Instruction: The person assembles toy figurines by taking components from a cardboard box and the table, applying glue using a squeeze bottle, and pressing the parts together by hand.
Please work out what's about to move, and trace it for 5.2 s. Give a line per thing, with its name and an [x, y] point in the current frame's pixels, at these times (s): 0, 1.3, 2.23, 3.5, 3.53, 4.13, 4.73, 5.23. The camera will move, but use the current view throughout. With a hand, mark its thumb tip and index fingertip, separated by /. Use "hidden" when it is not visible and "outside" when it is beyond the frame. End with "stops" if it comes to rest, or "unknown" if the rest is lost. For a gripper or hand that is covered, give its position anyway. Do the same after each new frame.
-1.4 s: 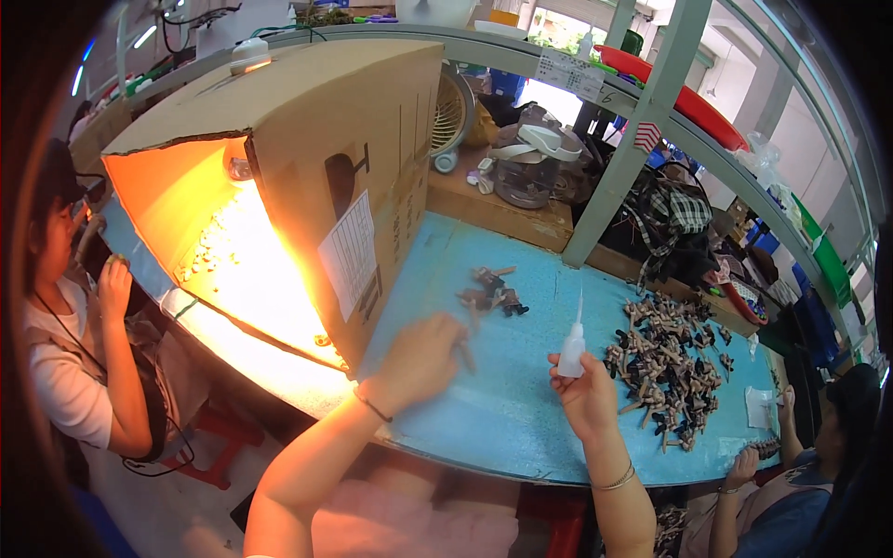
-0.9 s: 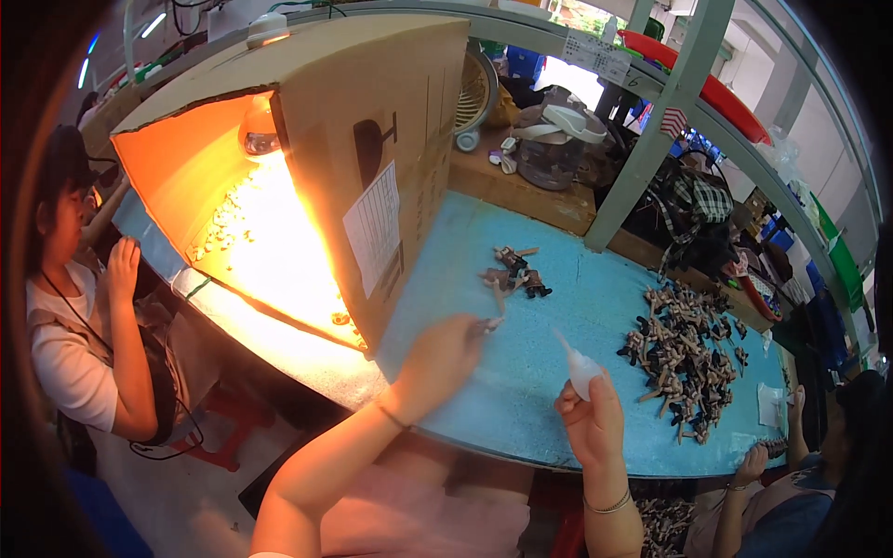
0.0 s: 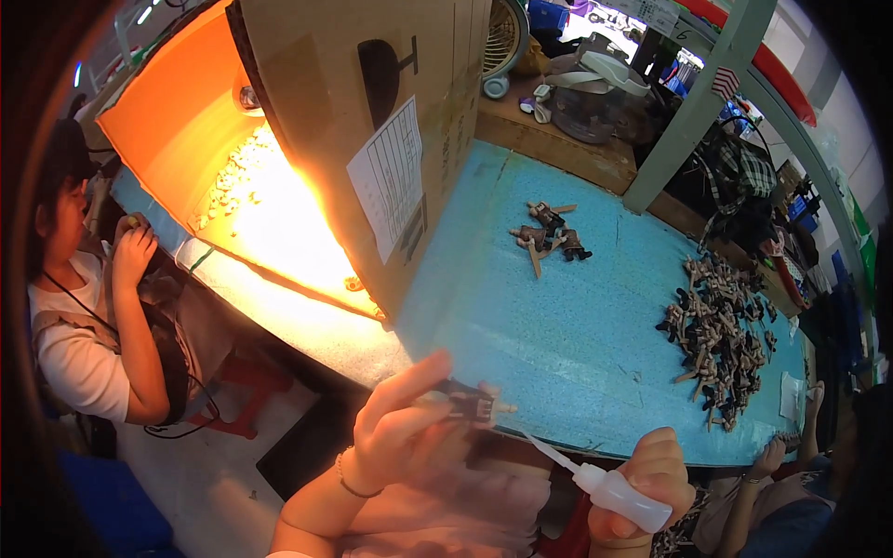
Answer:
white glue squeeze bottle: [621, 497] [617, 502] [616, 500] [618, 497] [619, 497] [629, 254] hidden hidden
dark and tan toy figurine: [472, 406] [466, 407] [460, 400] [458, 411] [459, 411] [416, 406] [329, 404] [286, 408]
left hand: [459, 411]/[439, 403] [451, 416]/[432, 402] [452, 419]/[433, 392] [447, 427]/[430, 400] [447, 426]/[430, 400] [409, 427]/[399, 402] [302, 417]/[321, 386] [264, 423]/[283, 395]
right hand: [607, 539]/[642, 480] [601, 545]/[636, 486] [602, 545]/[634, 482] [609, 535]/[638, 477] [610, 535]/[639, 478] [621, 262]/[627, 256] [426, 363]/[407, 348] [379, 303]/[371, 294]

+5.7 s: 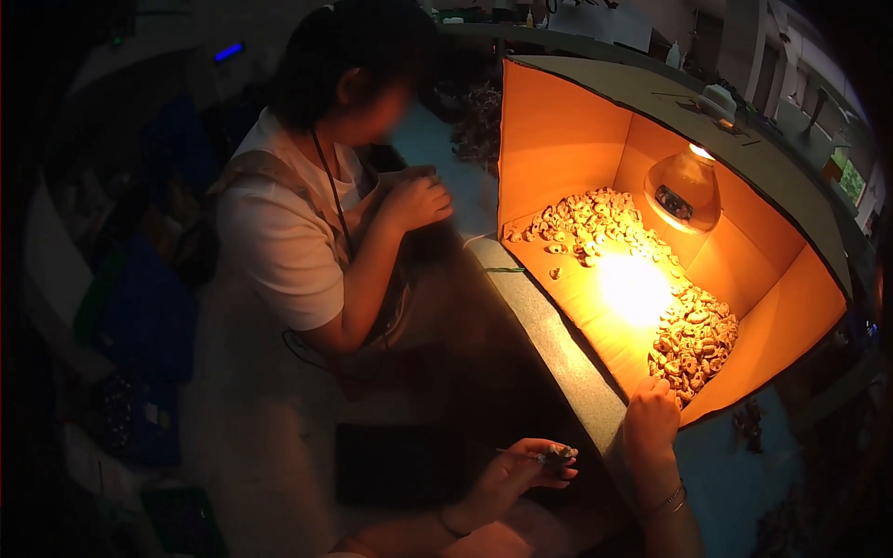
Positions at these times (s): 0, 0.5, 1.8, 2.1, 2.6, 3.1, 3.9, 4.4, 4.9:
dark and tan toy figurine: [555, 459] [563, 457] [660, 524] [658, 526] [656, 524] [656, 511] [669, 502] [687, 528] [664, 513]
small tan figurine component: hidden [626, 453] [674, 516] [671, 518] [668, 515] [666, 500] [677, 493] [697, 511] [675, 500]
left hand: [535, 456]/[559, 444] [545, 459]/[571, 445] [650, 539]/[661, 519] [648, 539]/[659, 513] [644, 538]/[657, 517] [645, 516]/[650, 501] [666, 532]/[671, 496] outside/[698, 498] [652, 552]/[677, 484]
right hand: [647, 394]/[647, 395] [631, 458]/[631, 443] [673, 522]/[688, 511] [668, 530]/[686, 518] [664, 531]/[680, 518] [667, 523]/[683, 510] [662, 508]/[695, 490] [663, 556]/[701, 501] [658, 545]/[677, 475]

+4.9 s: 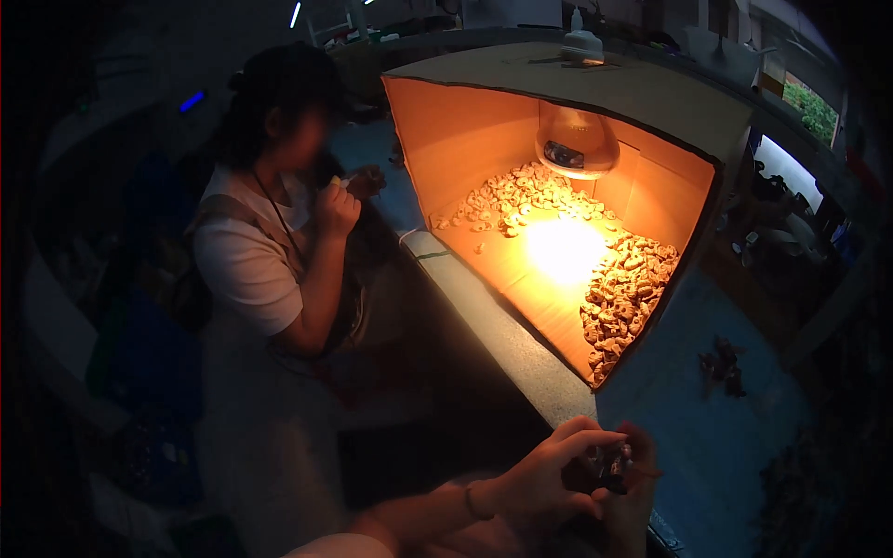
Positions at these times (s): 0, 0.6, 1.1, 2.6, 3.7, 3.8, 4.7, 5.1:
dark and tan toy figurine: [610, 466] [587, 459] hidden [499, 435] [510, 446] [510, 446] [622, 497] [756, 504]
small tan figurine component: [619, 451] [596, 439] hidden [514, 430] [531, 439] [531, 439] hidden hidden
left hand: [603, 510]/[619, 432] [563, 489]/[588, 428] [521, 442]/[538, 425] [488, 429]/[513, 420] [476, 451]/[533, 426] [475, 452]/[533, 426] [619, 532]/[644, 473] [740, 515]/[774, 486]
right hand: [597, 500]/[628, 425] [576, 493]/[597, 403] [499, 515]/[506, 435] [778, 536]/[758, 498] [607, 475]/[639, 439] [605, 476]/[639, 441] [558, 492]/[561, 479] [552, 505]/[561, 492]

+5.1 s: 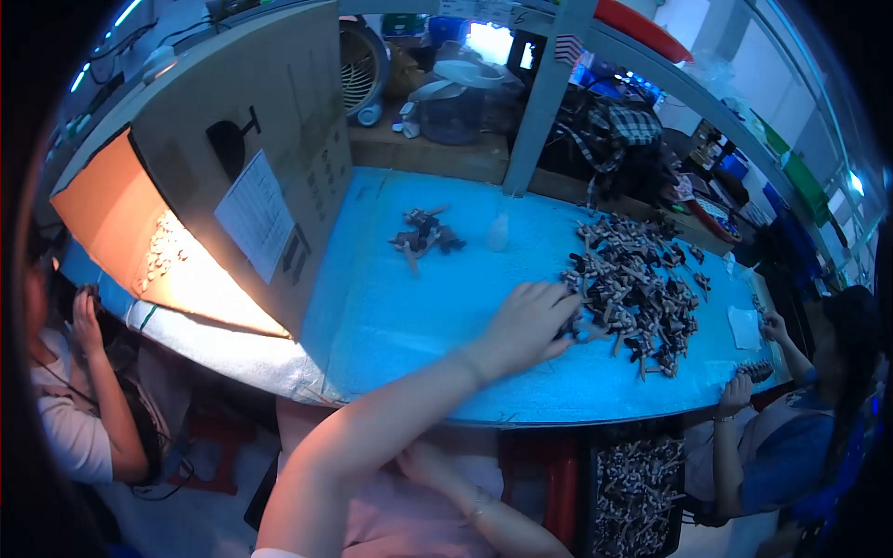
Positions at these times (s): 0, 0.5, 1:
left hand: [566, 344]/[579, 298] [450, 385]/[448, 315] [348, 465]/[386, 428]
right hand: [389, 449]/[390, 432] [535, 412]/[456, 402] [392, 502]/[375, 444]

